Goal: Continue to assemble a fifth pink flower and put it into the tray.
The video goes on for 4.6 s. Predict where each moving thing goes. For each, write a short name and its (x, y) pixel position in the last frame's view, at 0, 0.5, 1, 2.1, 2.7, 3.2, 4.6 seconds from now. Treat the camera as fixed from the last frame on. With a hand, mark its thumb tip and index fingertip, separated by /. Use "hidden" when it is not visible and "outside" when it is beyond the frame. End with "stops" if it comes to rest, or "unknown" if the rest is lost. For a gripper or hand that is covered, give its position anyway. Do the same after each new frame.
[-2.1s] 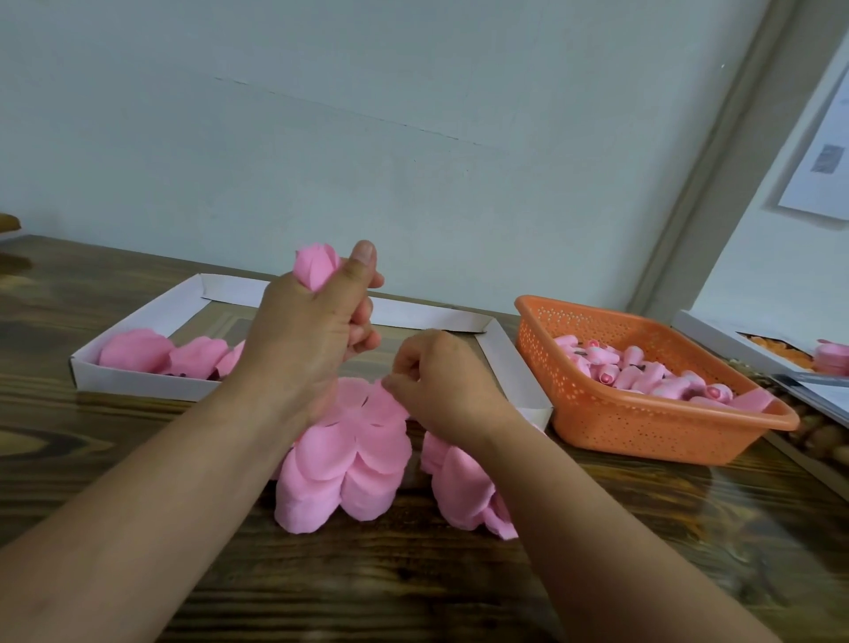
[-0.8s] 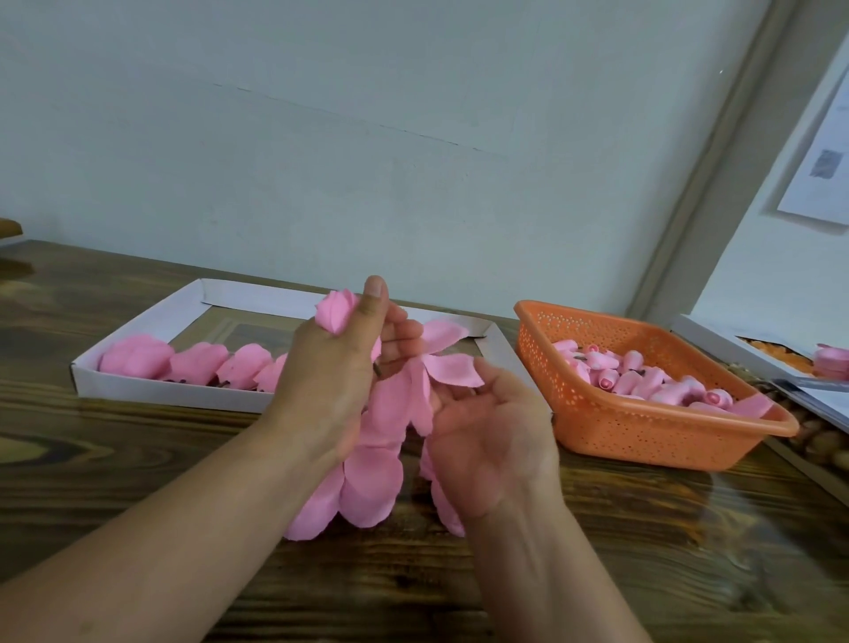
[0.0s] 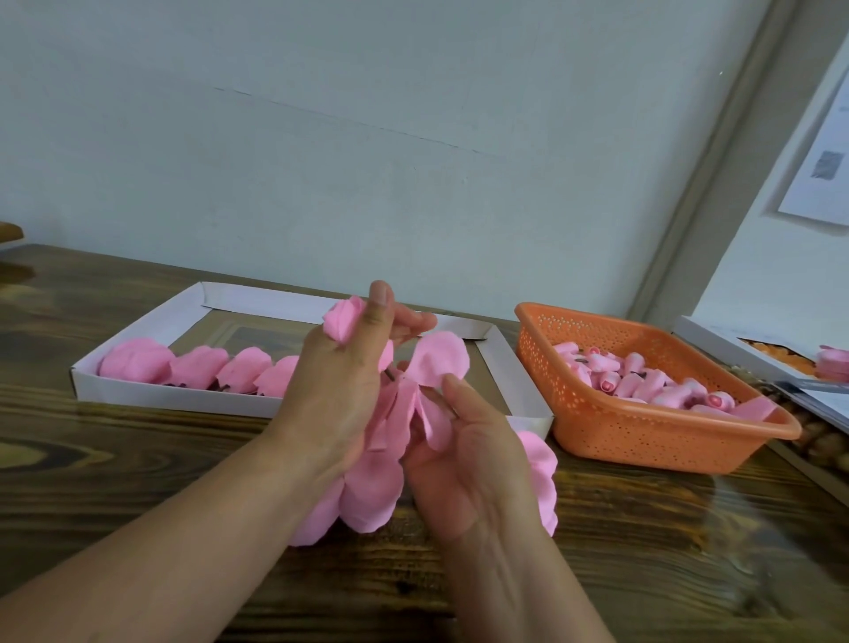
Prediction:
pink rose bud on a short stem: (348, 323) (340, 310) (400, 339) (499, 361) (494, 376) (477, 355) (463, 365)
pink five-lobed petal layer: (417, 391) (407, 396) (393, 454) (380, 446) (385, 407) (419, 368) (425, 388)
left hand: (382, 274)/(423, 321) (373, 268)/(402, 328) (416, 341)/(412, 375) (374, 421)/(353, 396) (379, 354)/(371, 368) (403, 335)/(421, 348) (409, 367)/(422, 372)
right hand: (419, 371)/(405, 364) (420, 374)/(414, 380) (383, 358)/(380, 306) (507, 346)/(510, 352) (504, 357)/(505, 364) (490, 340)/(495, 347) (478, 360)/(474, 371)

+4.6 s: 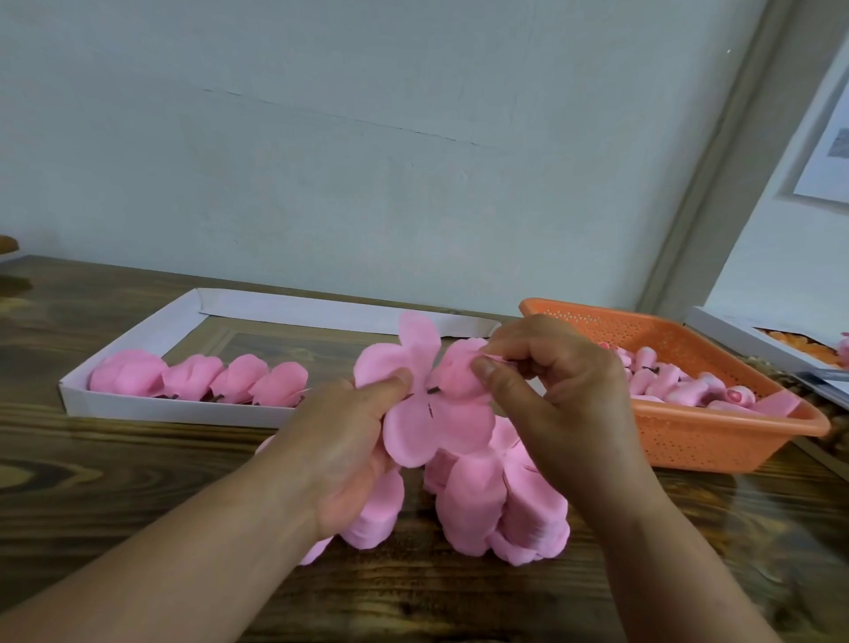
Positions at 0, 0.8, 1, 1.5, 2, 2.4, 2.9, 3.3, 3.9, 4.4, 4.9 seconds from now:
pink rose bud on a short stem: (463, 369) (453, 388) (449, 388) (435, 404) (444, 396) (444, 397) (444, 399) (428, 416) (446, 410) stops
pink five-lobed petal layer: (424, 392) (431, 407) (430, 401) (419, 415) (419, 430) (420, 425) (417, 422) (412, 436) (450, 455) stops
left hand: (407, 371)/(421, 376) (416, 374)/(442, 391) (421, 375)/(445, 395) (439, 390)/(438, 414) (434, 380)/(437, 404) (419, 382)/(435, 402) (404, 363)/(424, 399) (398, 364)/(420, 407) (468, 419)/(477, 434) (453, 414)/(466, 430) (456, 416)/(464, 443)
right hand: (478, 364)/(474, 375) (465, 380)/(456, 386) (465, 383)/(465, 393) (432, 393)/(442, 415) (448, 401)/(450, 413) (460, 382)/(458, 391) (447, 381)/(450, 348) (422, 395)/(421, 409) (441, 391)/(444, 404) (458, 413)/(455, 402) (456, 422)/(454, 401)

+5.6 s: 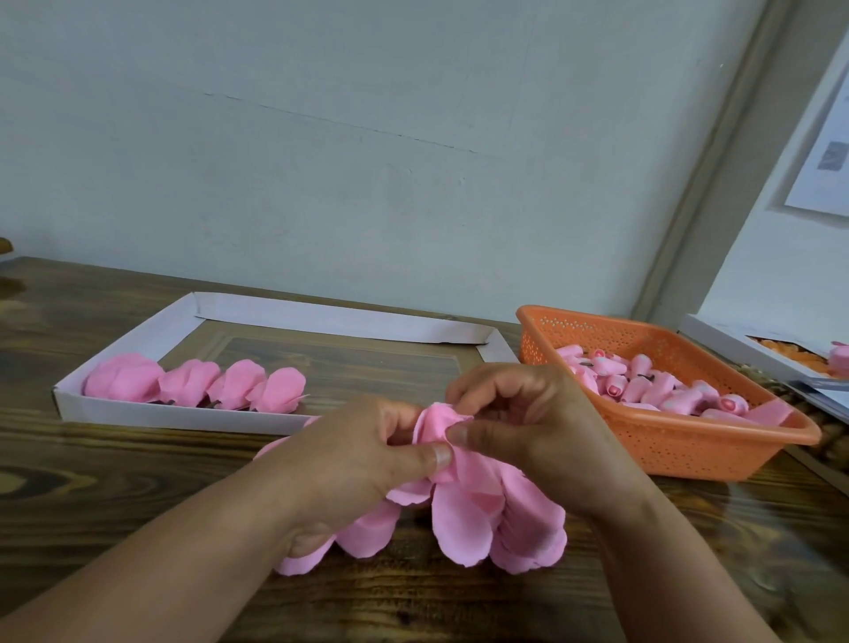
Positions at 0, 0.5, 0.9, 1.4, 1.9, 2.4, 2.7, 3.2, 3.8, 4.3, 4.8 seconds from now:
pink rose bud on a short stem: (439, 431) (435, 415) (444, 406) (440, 407) (427, 426) (446, 402) (439, 400) (434, 418) (444, 422) (440, 428) (439, 437)
pink five-lobed petal layer: (446, 480) (440, 470) (429, 450) (413, 442) (423, 466) (427, 450) (430, 444) (426, 462) (444, 479) (438, 483) (434, 493)
left hand: (453, 453)/(462, 471) (444, 418)/(467, 409) (432, 399)/(443, 398) (395, 377)/(421, 392) (413, 368)/(452, 409) (421, 405)/(452, 383) (432, 384)/(459, 380) (418, 375)/(458, 401) (422, 392)/(471, 424) (439, 416)/(464, 411) (446, 424)/(446, 378)
right hand: (445, 434)/(455, 427) (443, 405)/(437, 399) (456, 395)/(450, 386) (456, 397)/(449, 393) (436, 410)/(423, 410) (461, 390)/(448, 383) (453, 389)/(445, 385) (447, 406)/(435, 399) (459, 399)/(451, 398) (448, 394)/(442, 401) (444, 414)/(442, 403)

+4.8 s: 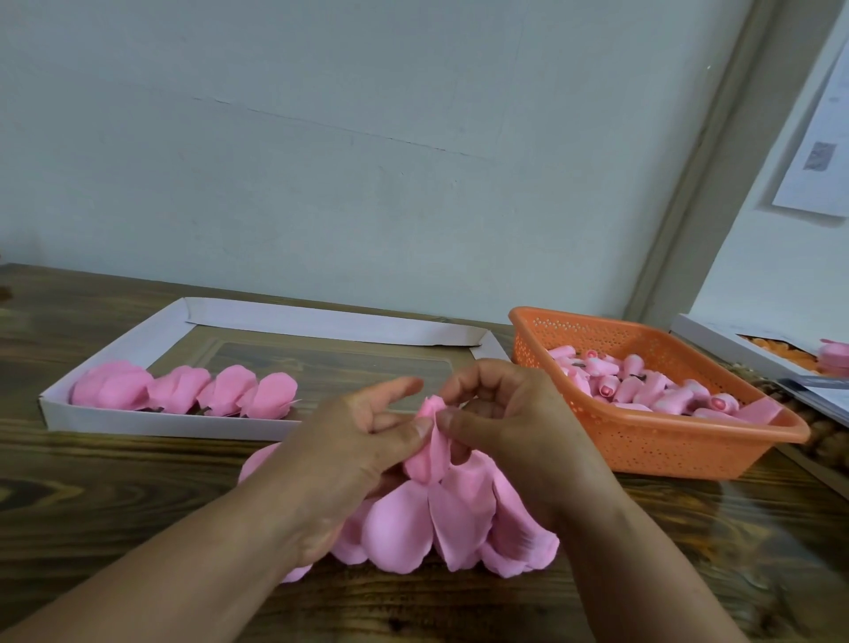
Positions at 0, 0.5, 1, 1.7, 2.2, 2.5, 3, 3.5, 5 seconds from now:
pink rose bud on a short stem: (428, 441) (432, 445) (450, 424) (459, 419) (447, 423) (438, 431) (434, 444) (448, 426) (444, 432)
pink five-lobed petal layer: (424, 497) (429, 501) (458, 460) (460, 458) (446, 453) (436, 457) (431, 468) (440, 453) (441, 489)
left hand: (435, 428)/(436, 381) (440, 418)/(468, 433) (416, 427)/(457, 414) (458, 450)/(462, 449) (441, 425)/(438, 428) (431, 413)/(427, 431) (433, 419)/(432, 437) (429, 424)/(454, 405) (444, 433)/(472, 447)
right hand: (434, 418)/(432, 406) (437, 417)/(428, 423) (448, 398)/(447, 400) (455, 395)/(455, 399) (449, 402)/(448, 401) (450, 412)/(440, 409) (451, 421)/(409, 395) (465, 404)/(450, 394) (451, 401)/(443, 399)

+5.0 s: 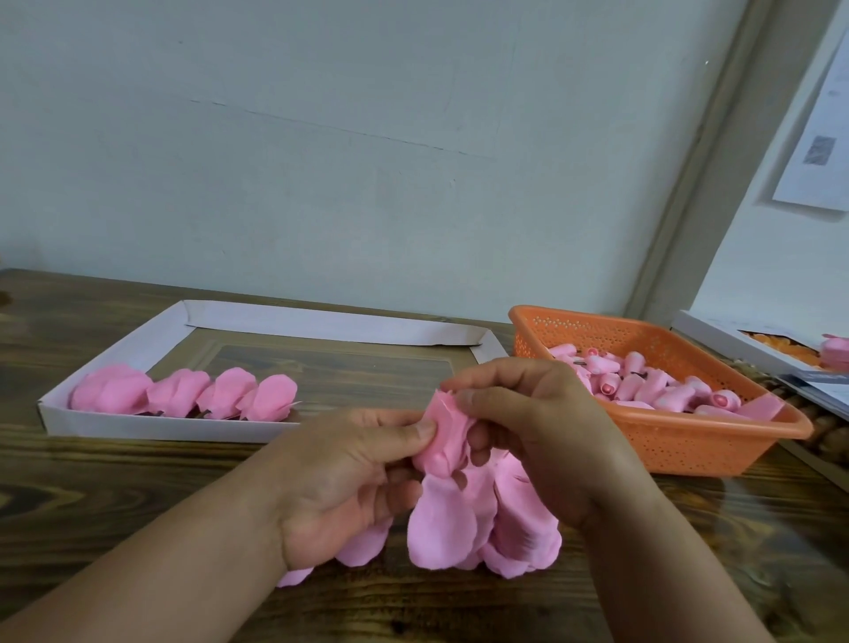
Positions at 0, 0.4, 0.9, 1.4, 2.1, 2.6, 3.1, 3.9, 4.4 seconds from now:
pink rose bud on a short stem: (444, 432) (415, 383) (419, 394) (437, 401) (439, 401) (442, 403) (438, 388) (432, 377) (435, 380)
pink five-lobed petal layer: (442, 491) (422, 446) (418, 436) hidden hidden hidden hidden hidden hidden
left hand: (443, 434)/(473, 447) (406, 385)/(435, 378) (411, 402)/(431, 404) (422, 400)/(455, 408) (428, 410)/(459, 408) (436, 403)/(472, 404) (429, 391)/(458, 402) (420, 386)/(454, 375) (427, 379)/(467, 360)
right hand: (451, 402)/(442, 400) (480, 454)/(403, 398) (409, 466)/(394, 412) (423, 409)/(428, 413) (429, 416)/(429, 416) (437, 406)/(454, 415) (436, 411)/(469, 383) (435, 390)/(452, 391) (449, 361)/(450, 382)

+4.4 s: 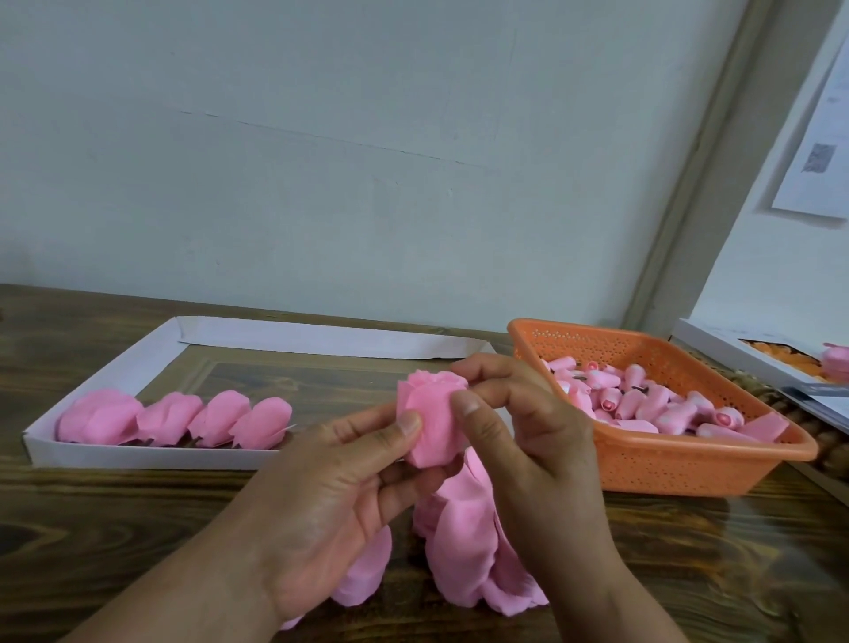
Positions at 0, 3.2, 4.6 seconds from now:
pink rose bud on a short stem: (432, 418) (354, 433) (268, 345)
left hand: (424, 419)/(465, 394) (422, 422)/(439, 444) (292, 313)/(289, 361)
right hand: (446, 397)/(447, 418) (427, 420)/(441, 413) (480, 395)/(498, 351)

